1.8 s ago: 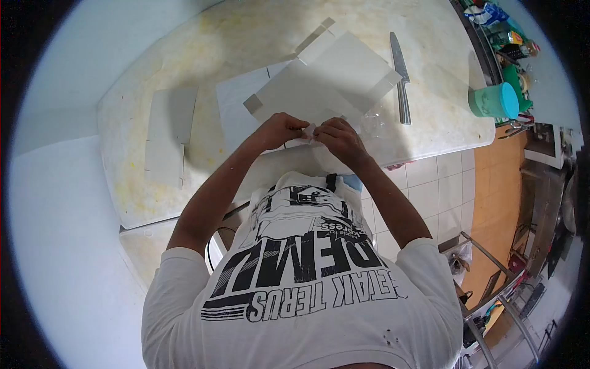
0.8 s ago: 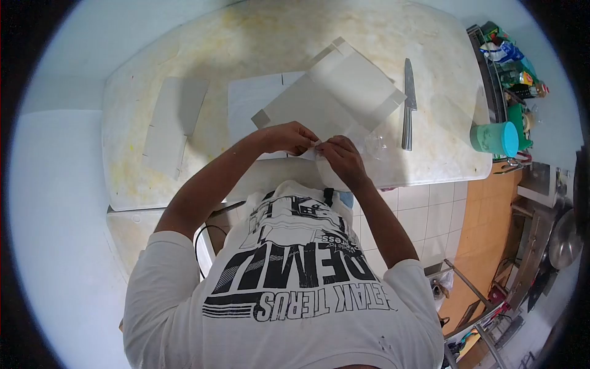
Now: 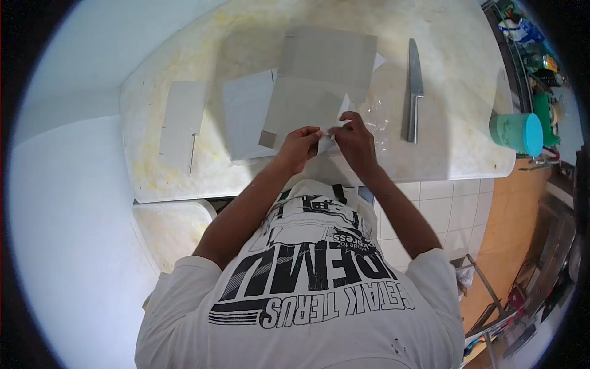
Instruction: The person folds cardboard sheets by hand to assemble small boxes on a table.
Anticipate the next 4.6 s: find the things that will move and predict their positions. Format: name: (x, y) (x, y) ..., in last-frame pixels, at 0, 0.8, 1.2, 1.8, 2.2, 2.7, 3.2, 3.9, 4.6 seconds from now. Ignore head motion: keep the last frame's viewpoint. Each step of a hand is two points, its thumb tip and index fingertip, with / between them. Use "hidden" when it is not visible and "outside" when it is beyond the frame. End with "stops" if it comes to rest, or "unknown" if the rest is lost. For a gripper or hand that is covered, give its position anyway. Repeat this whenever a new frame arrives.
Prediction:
left hand: (318, 130)/(321, 130) (348, 128)/(349, 128) (348, 129)/(348, 129) (348, 135)/(353, 131) (344, 137)/(349, 131) (348, 135)/(351, 135) (363, 132)/(363, 136) (358, 134)/(360, 134) (349, 135)/(352, 135)
right hand: (339, 137)/(332, 131) (359, 128)/(367, 112) (358, 128)/(363, 110) (358, 133)/(362, 130) (355, 133)/(361, 129) (358, 132)/(361, 129) (370, 137)/(375, 133) (365, 156)/(359, 133) (357, 152)/(359, 149)

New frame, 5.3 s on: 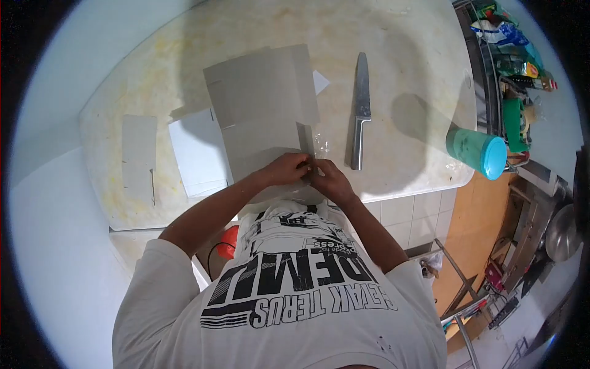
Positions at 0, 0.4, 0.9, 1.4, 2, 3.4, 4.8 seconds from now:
grey cardboard box blank: (265, 118) (272, 117) (264, 123) (258, 127) (268, 131) (280, 121) (279, 143)
left hand: (309, 170)/(310, 165) (305, 171)/(306, 162) (263, 192)/(265, 185) (261, 180)/(263, 175) (244, 179)/(255, 176) (247, 179)/(256, 177) (233, 176)/(232, 170)
right hand: (312, 182)/(311, 177) (313, 182)/(311, 178) (308, 185)/(309, 178) (299, 183)/(295, 171) (297, 185)/(296, 182) (301, 188)/(301, 185) (236, 152)/(230, 144)

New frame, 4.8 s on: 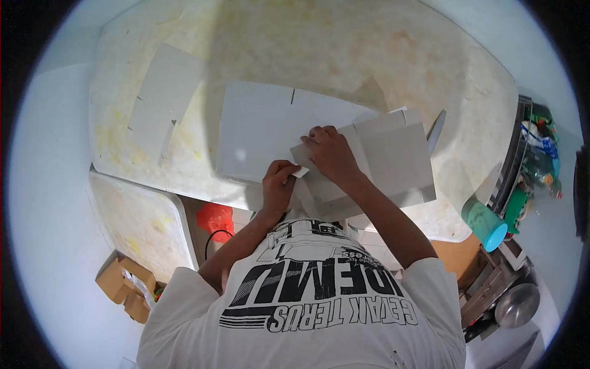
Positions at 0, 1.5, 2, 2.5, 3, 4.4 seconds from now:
grey cardboard box blank: (364, 166) (356, 181) (360, 179) (359, 181) (355, 163) (361, 168)
left hand: (294, 174)/(298, 169) (301, 150)/(303, 146) (304, 149)/(306, 144) (304, 147)/(304, 141) (313, 110)/(313, 109) (328, 115)/(332, 114)
right hand: (313, 152)/(309, 141) (319, 139)/(313, 126) (321, 140)/(313, 121) (319, 139)/(313, 121) (327, 106)/(325, 94) (347, 114)/(349, 98)

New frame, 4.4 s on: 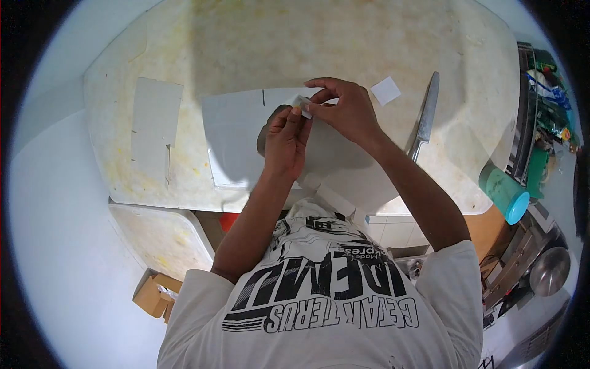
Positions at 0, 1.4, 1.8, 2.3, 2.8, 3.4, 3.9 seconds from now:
left hand: (293, 111)/(296, 110) (290, 103)/(296, 105) (293, 101)/(297, 103) (291, 99)/(295, 95) (297, 99)/(304, 95) (301, 98)/(300, 94) (299, 101)/(309, 98)
right hand: (308, 106)/(309, 87) (309, 101)/(310, 65) (310, 98)/(310, 69) (313, 89)/(318, 89) (313, 86)/(321, 87) (315, 91)/(328, 70) (313, 94)/(328, 80)

